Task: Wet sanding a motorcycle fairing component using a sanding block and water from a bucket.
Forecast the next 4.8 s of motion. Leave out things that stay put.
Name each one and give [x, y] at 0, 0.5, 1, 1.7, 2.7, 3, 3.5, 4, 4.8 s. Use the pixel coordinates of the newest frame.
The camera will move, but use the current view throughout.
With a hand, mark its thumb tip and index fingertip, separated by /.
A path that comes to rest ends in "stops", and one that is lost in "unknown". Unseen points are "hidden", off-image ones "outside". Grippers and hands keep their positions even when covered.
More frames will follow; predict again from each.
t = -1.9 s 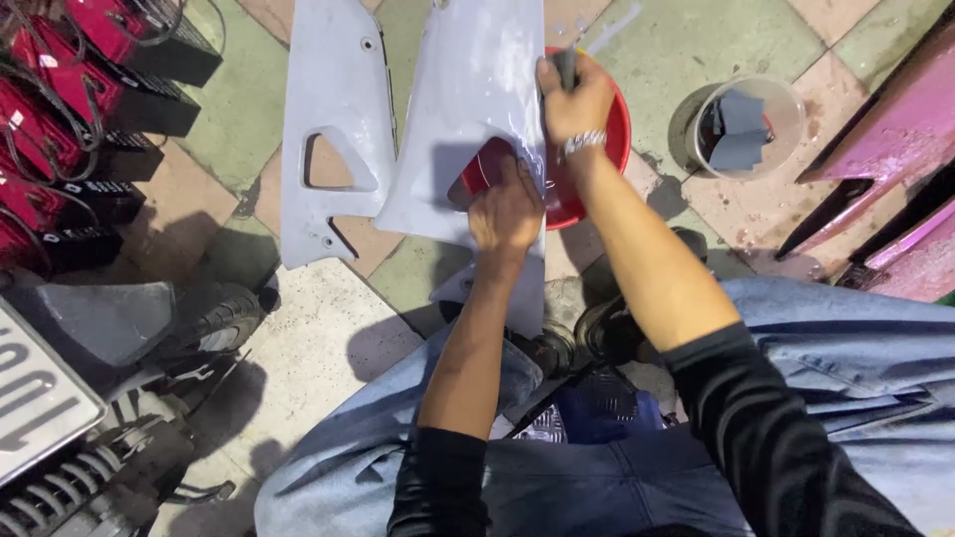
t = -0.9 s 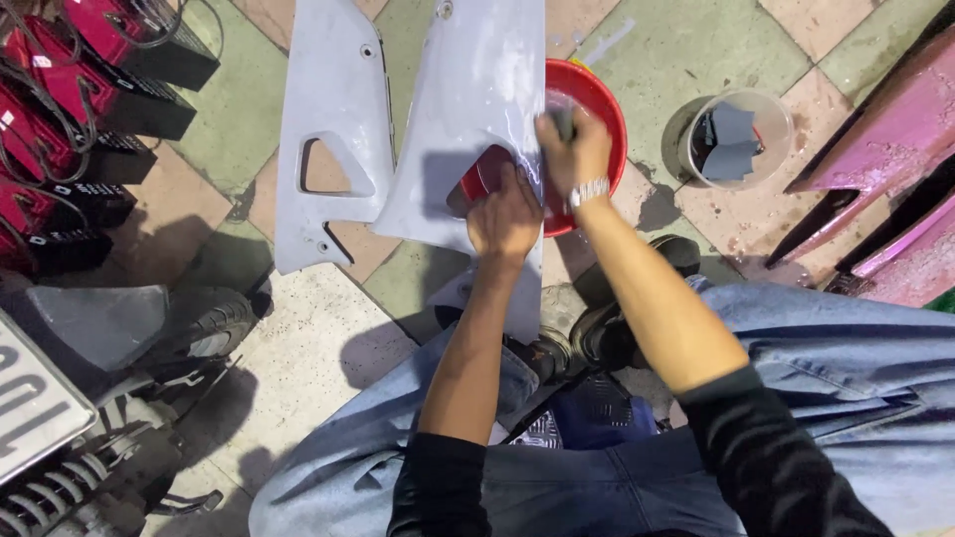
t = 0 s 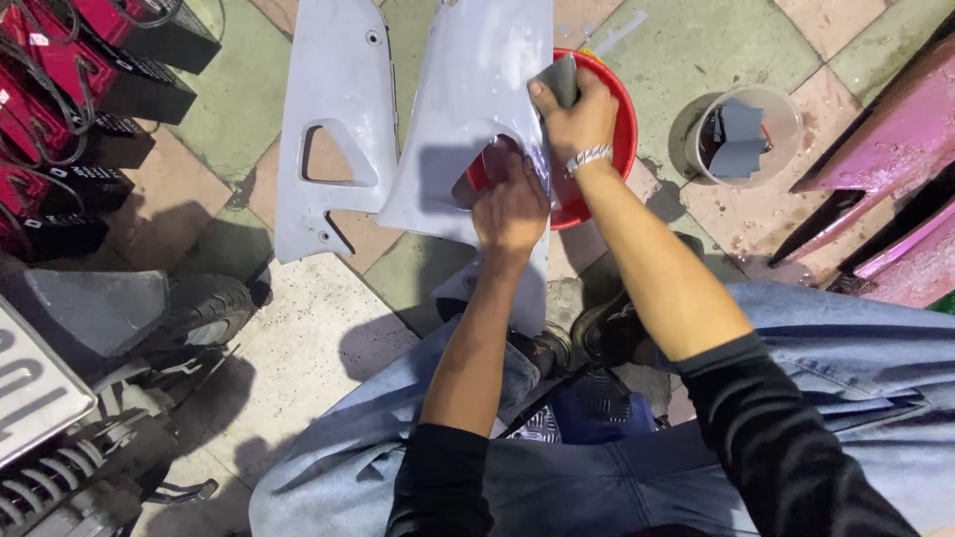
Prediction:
dark sanding block: [560, 81] [563, 79] [561, 81] [565, 113] [566, 53] [569, 128] [573, 125] [575, 119] [590, 117]
right hand: [534, 87]/[559, 92] [535, 79]/[561, 78] [534, 79]/[556, 85] [535, 110]/[563, 115] [546, 46]/[572, 56] [541, 130]/[569, 136] [546, 123]/[564, 139] [555, 114]/[568, 135] [576, 121]/[586, 109]

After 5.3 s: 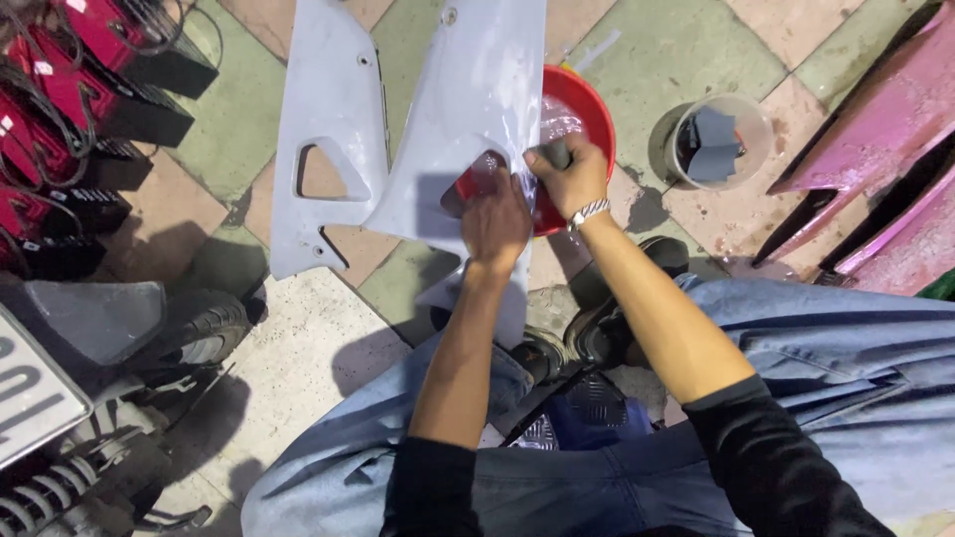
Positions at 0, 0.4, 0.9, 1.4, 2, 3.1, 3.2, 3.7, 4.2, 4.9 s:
dark sanding block: [555, 155] [547, 155] [549, 152] [558, 123] [557, 104] [556, 118] [560, 143] [558, 28] [575, 64] [571, 56]
left hand: [518, 179]/[504, 176] [531, 209]/[492, 173] [530, 206]/[487, 175] [535, 218]/[490, 178] [537, 207]/[497, 176] [531, 215]/[495, 185] [533, 210]/[494, 175] [531, 206]/[492, 174] [530, 209]/[501, 178] [525, 211]/[501, 178]
right hand: [531, 156]/[553, 157] [522, 160]/[540, 164] [528, 145]/[549, 165] [539, 119]/[554, 143] [539, 93]/[545, 114] [539, 101]/[540, 132] [538, 134]/[540, 147] [532, 28]/[561, 37] [547, 65]/[582, 78] [544, 58]/[576, 69]

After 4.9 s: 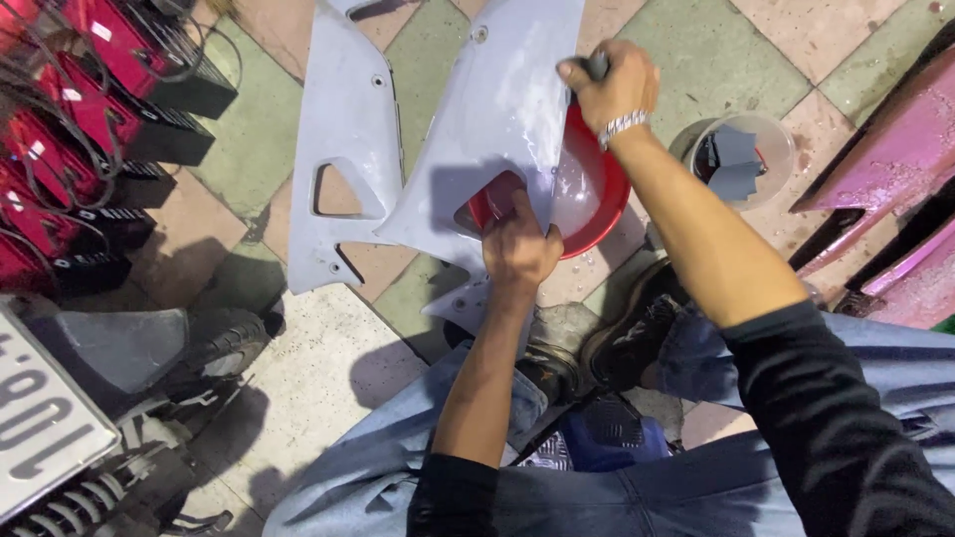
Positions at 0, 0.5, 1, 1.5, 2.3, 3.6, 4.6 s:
dark sanding block: [592, 67] [583, 116] [586, 99] [595, 61] [600, 86] [600, 100] [590, 126]
right hand: [563, 68]/[597, 80] [551, 115]/[582, 115] [553, 96]/[591, 109] [566, 61]/[598, 70] [568, 85]/[601, 97] [579, 120]/[605, 110] [571, 121]/[586, 123]

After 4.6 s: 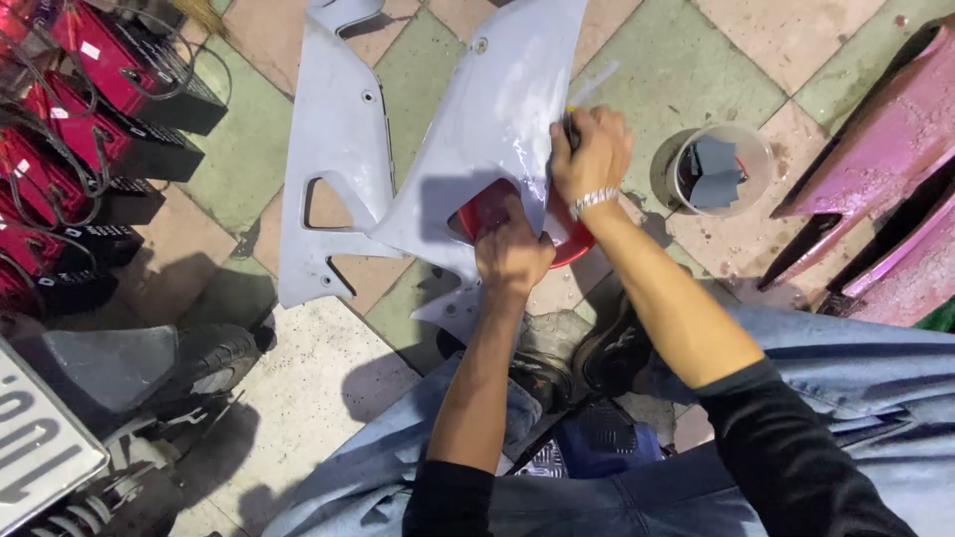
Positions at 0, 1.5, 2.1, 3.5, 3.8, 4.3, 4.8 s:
dark sanding block: [571, 133] [580, 93] [581, 98] [578, 75] [565, 146] [582, 99] [559, 193]
left hand: [542, 240]/[509, 203] [538, 233]/[501, 200] [531, 236]/[503, 202] [535, 228]/[503, 202] [542, 234]/[502, 201] [539, 231]/[506, 196] [546, 220]/[512, 196]
right hand: [552, 129]/[567, 130] [559, 93]/[579, 86] [560, 98]/[577, 96] [558, 74]/[573, 66] [538, 144]/[559, 142] [558, 97]/[574, 96] [566, 195]/[568, 196]

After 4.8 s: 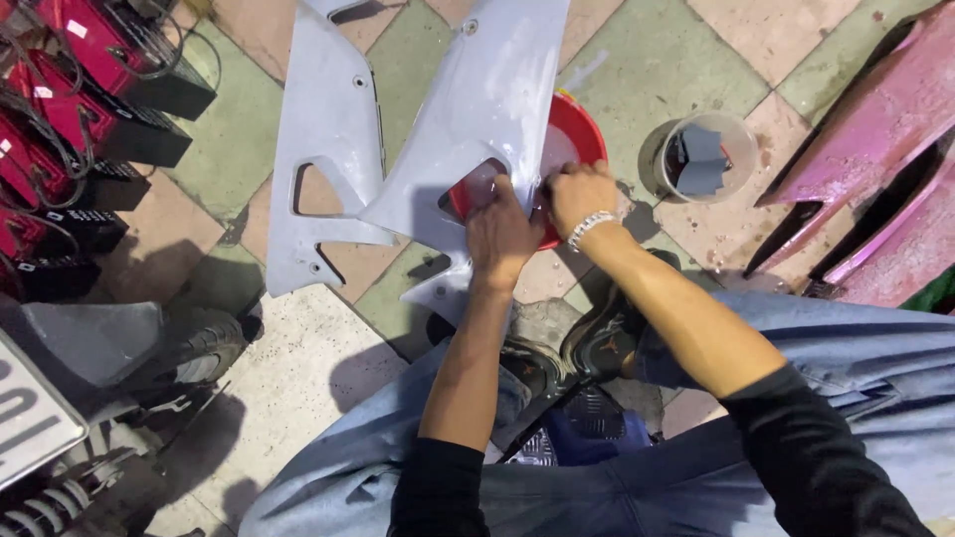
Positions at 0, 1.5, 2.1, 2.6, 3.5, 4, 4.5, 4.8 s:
wide grey primed fairing panel: [477, 130] [428, 137] [423, 139] [429, 143] stops
dark sanding block: [549, 185] [521, 168] [529, 155] [526, 149] [527, 166] [530, 162] [527, 157] [540, 185]
left hand: [537, 209]/[503, 186] [528, 227]/[470, 174] [540, 228]/[476, 178] [540, 223]/[472, 181] [526, 213]/[471, 178] [534, 218]/[477, 179] [542, 218]/[476, 180] [526, 219]/[475, 182]
right hand: [555, 188]/[557, 188] [501, 178]/[519, 168] [504, 163]/[524, 155] [500, 158]/[519, 139] [502, 175]/[521, 165] [506, 173]/[523, 164] [505, 165]/[518, 156] [512, 196]/[531, 189]

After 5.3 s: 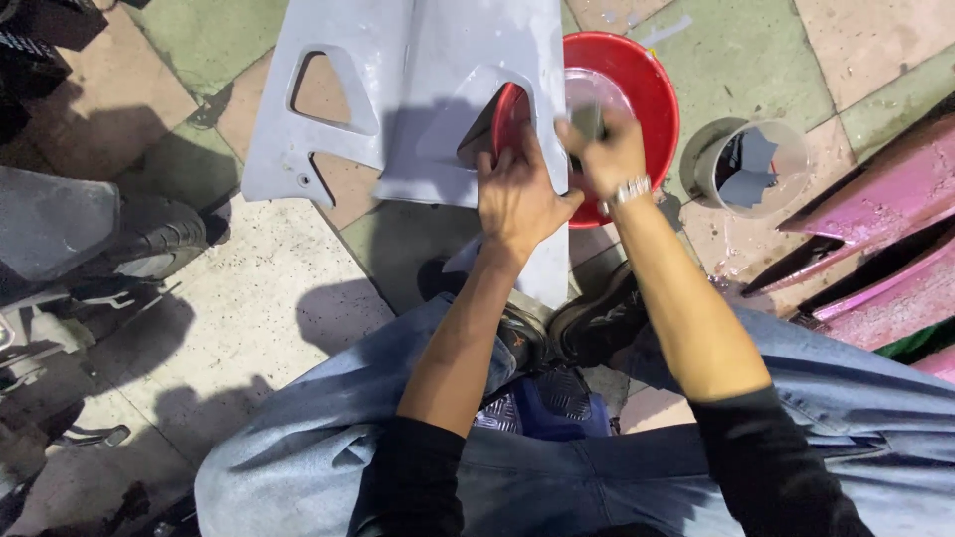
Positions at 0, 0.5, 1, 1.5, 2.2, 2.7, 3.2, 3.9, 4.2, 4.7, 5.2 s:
dark sanding block: [586, 124] [588, 66] [579, 140] [573, 128] [571, 129] [580, 142] [580, 146] [582, 93] [574, 134] [568, 81] [573, 67]
left hand: [566, 182]/[520, 123] [571, 182]/[519, 120] [564, 176]/[518, 119] [561, 177]/[515, 119] [559, 179]/[519, 121] [555, 169]/[523, 125] [558, 167]/[525, 123] [575, 177]/[532, 121] [551, 168]/[526, 119] [575, 177]/[522, 112] [570, 173]/[524, 124]
right hand: [561, 129]/[573, 123] [561, 68]/[579, 85] [562, 145]/[583, 133] [546, 134]/[576, 124] [547, 140]/[571, 132] [553, 148]/[570, 136] [556, 159]/[581, 153] [550, 96]/[577, 86] [547, 146]/[578, 146] [543, 89]/[574, 86] [540, 77]/[576, 72]

